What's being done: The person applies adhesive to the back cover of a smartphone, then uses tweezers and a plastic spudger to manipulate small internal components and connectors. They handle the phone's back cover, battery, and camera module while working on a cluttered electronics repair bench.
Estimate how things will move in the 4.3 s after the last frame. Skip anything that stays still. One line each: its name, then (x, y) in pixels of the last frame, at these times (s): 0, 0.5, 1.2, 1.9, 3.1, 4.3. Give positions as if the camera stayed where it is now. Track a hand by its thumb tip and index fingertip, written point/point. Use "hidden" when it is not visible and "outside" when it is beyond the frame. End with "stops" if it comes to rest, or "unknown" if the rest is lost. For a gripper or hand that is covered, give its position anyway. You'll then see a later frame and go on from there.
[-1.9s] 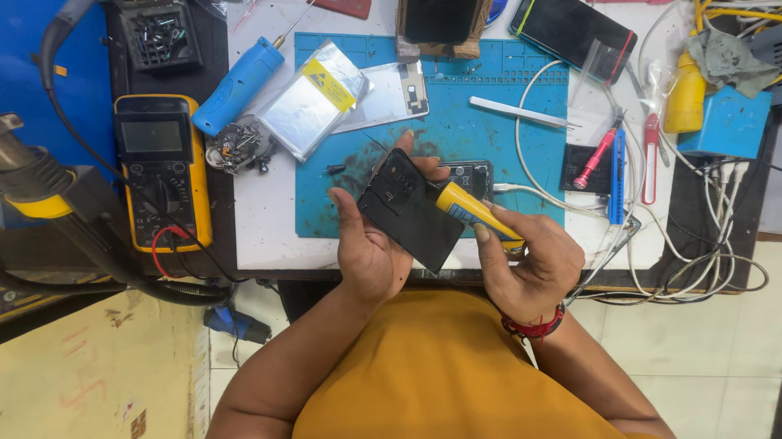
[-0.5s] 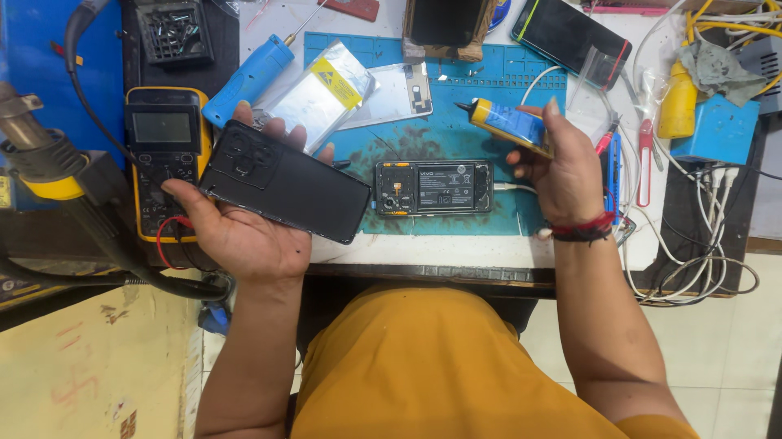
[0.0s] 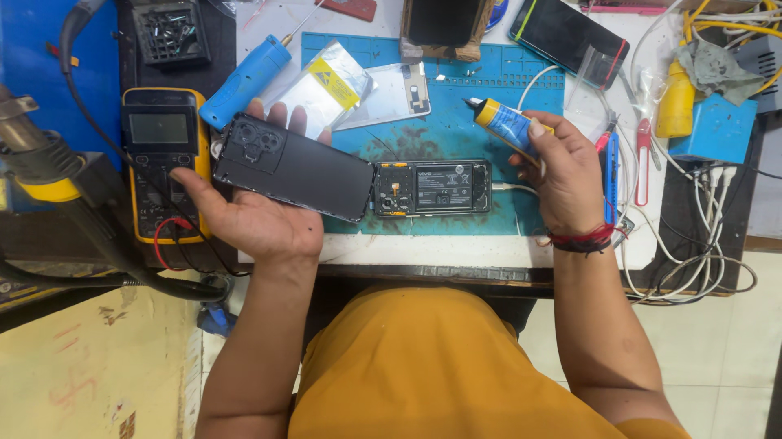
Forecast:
phone back cover: (293, 168) (311, 168) (319, 174) (317, 175) (314, 177) (310, 177)
yellow and blue glue tube: (513, 128) (555, 149) (544, 184) (543, 186) (543, 215) (540, 218)
left hand: (168, 176)/(249, 103) (188, 174)/(271, 106) (198, 175)/(278, 113) (194, 178)/(276, 114) (191, 180)/(270, 115) (182, 181)/(266, 114)
right hand: (535, 127)/(525, 118) (569, 154)/(570, 143) (546, 185)/(559, 170) (544, 188)/(556, 175) (546, 214)/(556, 202) (543, 220)/(553, 207)

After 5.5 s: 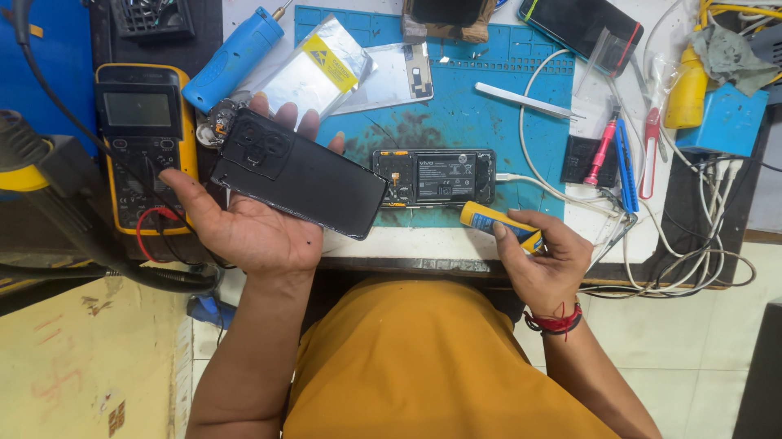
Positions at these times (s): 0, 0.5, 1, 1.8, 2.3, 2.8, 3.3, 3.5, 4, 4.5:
yellow and blue glue tube: (500, 226) (508, 227) (519, 227) (535, 225) (484, 173) (477, 173) (485, 172) (489, 173) (499, 173) (511, 173)
left hand: (158, 182)/(239, 103) (161, 181)/(247, 103) (165, 178)/(254, 101) (164, 181)/(255, 104) (159, 188)/(240, 110) (164, 186)/(248, 110) unknown
right hand: (503, 226)/(515, 213) (512, 226)/(524, 213) (523, 226)/(536, 213) (538, 225)/(551, 212) (488, 175)/(498, 161) (480, 173)/(491, 157) (487, 174)/(499, 159) (492, 174)/(502, 159) (502, 173)/(513, 160) (513, 171)/(525, 161)

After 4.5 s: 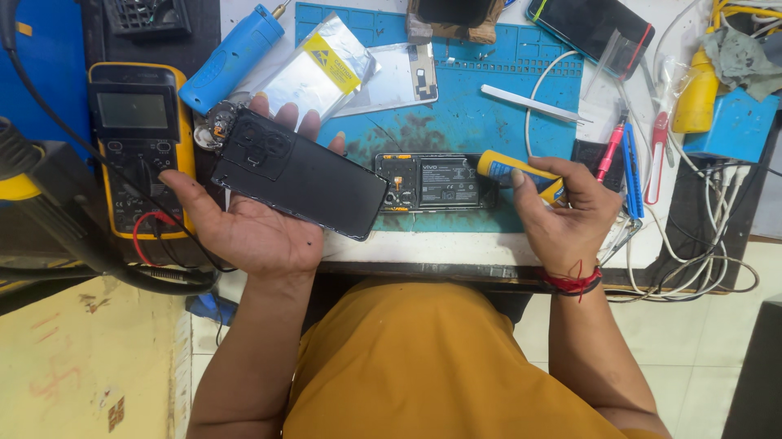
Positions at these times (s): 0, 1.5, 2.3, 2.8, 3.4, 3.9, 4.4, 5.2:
phone back cover: (301, 174) (251, 169) (287, 166) (251, 170) stops
yellow and blue glue tube: (518, 173) (434, 170) (439, 171) (422, 175) (424, 177) (422, 186) (419, 191) (421, 203)
left hand: (159, 182)/(250, 104) (90, 192)/(192, 98) (138, 161)/(229, 81) (71, 179)/(184, 88) (67, 182)/(181, 84) (75, 180)/(182, 85) stops
right hand: (519, 172)/(533, 161) (433, 174)/(444, 152) (441, 180)/(451, 159) (421, 178)/(430, 157) (422, 181)/(432, 162) (420, 188)/(431, 171) (416, 195)/(425, 178) (421, 206)/(426, 190)

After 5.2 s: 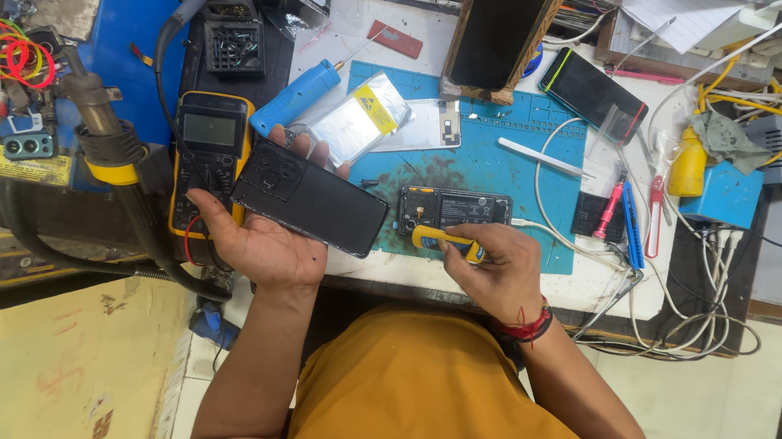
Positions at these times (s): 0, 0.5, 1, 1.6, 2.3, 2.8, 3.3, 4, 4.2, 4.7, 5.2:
phone back cover: (309, 199) (310, 200) (310, 199) (312, 201) (313, 199) (314, 200) (316, 199) (317, 201) (317, 201) (318, 200) (383, 203)
yellow and blue glue tube: (446, 243) (448, 243) (472, 217) (481, 210) (483, 210) (483, 216) (483, 227) (483, 242) (482, 247) (530, 174) (530, 163)
left hand: (183, 196)/(276, 132) (183, 198)/(276, 134) (182, 198)/(275, 134) (185, 198)/(279, 134) (184, 198)/(280, 134) (188, 196)/(282, 135) (191, 196)/(283, 135) (193, 197)/(286, 133) (194, 197)/(287, 133) (192, 194)/(285, 134) (268, 175)/(368, 134)
right hand: (446, 245)/(452, 232) (449, 247)/(456, 232) (474, 217)/(482, 203) (483, 209)/(494, 198) (486, 209)/(496, 196) (486, 215)/(496, 202) (485, 225)/(496, 212) (484, 242)/(494, 227) (484, 248)/(494, 234) (554, 167)/(547, 167) (522, 194)/(461, 207)

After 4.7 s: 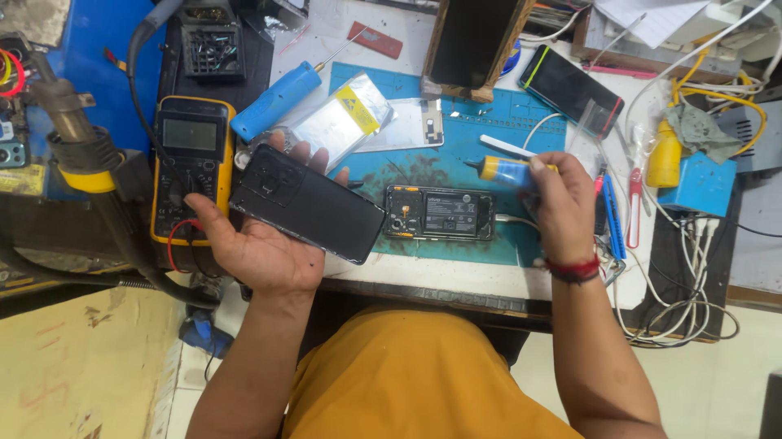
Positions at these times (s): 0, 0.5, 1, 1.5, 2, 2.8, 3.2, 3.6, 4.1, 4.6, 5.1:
phone back cover: (308, 204) (373, 206) (420, 233) (511, 181) (486, 222) (478, 227) (475, 228) (469, 234) (487, 214) (437, 213) (433, 214)
left hand: (182, 201)/(274, 139) (257, 180)/(356, 138) (317, 178)/(422, 154) (262, 183)/(325, 145) (456, 275)/(438, 211) (468, 310)/(447, 204) (434, 272)/(407, 233) (457, 277)/(438, 211) (404, 241)/(377, 240) (365, 245)/(337, 192) (397, 247)/(386, 174)
right hand: (540, 167)/(533, 167) (509, 193)/(450, 207) (482, 235)/(419, 238) (572, 230)/(509, 199) (549, 252)/(483, 224) (540, 261)/(468, 228) (540, 261)/(470, 233) (538, 270)/(471, 238) (543, 263)/(480, 231) (465, 247)/(466, 203) (460, 248)/(461, 203)

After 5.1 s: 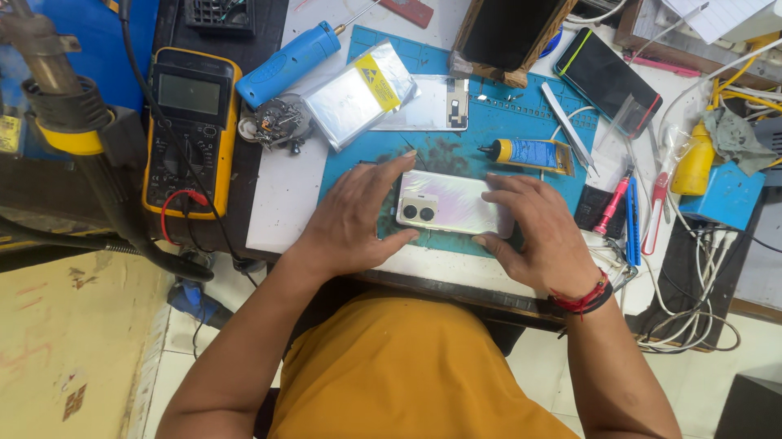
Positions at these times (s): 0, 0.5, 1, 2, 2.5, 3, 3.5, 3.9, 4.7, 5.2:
left hand: (412, 235)/(409, 157) (410, 229)/(413, 153) (410, 228)/(415, 153) (420, 229)/(430, 174) (436, 227)/(440, 173) (441, 229)/(443, 175) (447, 228)/(451, 176) (444, 229)/(450, 175) (413, 228)/(411, 164) (406, 227)/(406, 151)
right hand: (480, 242)/(487, 195) (480, 241)/(485, 192) (476, 240)/(482, 187) (487, 237)/(497, 193) (470, 231)/(483, 179) (466, 231)/(476, 177) (466, 234)/(473, 175) (493, 238)/(510, 179) (501, 238)/(514, 189) (498, 237)/(514, 187)

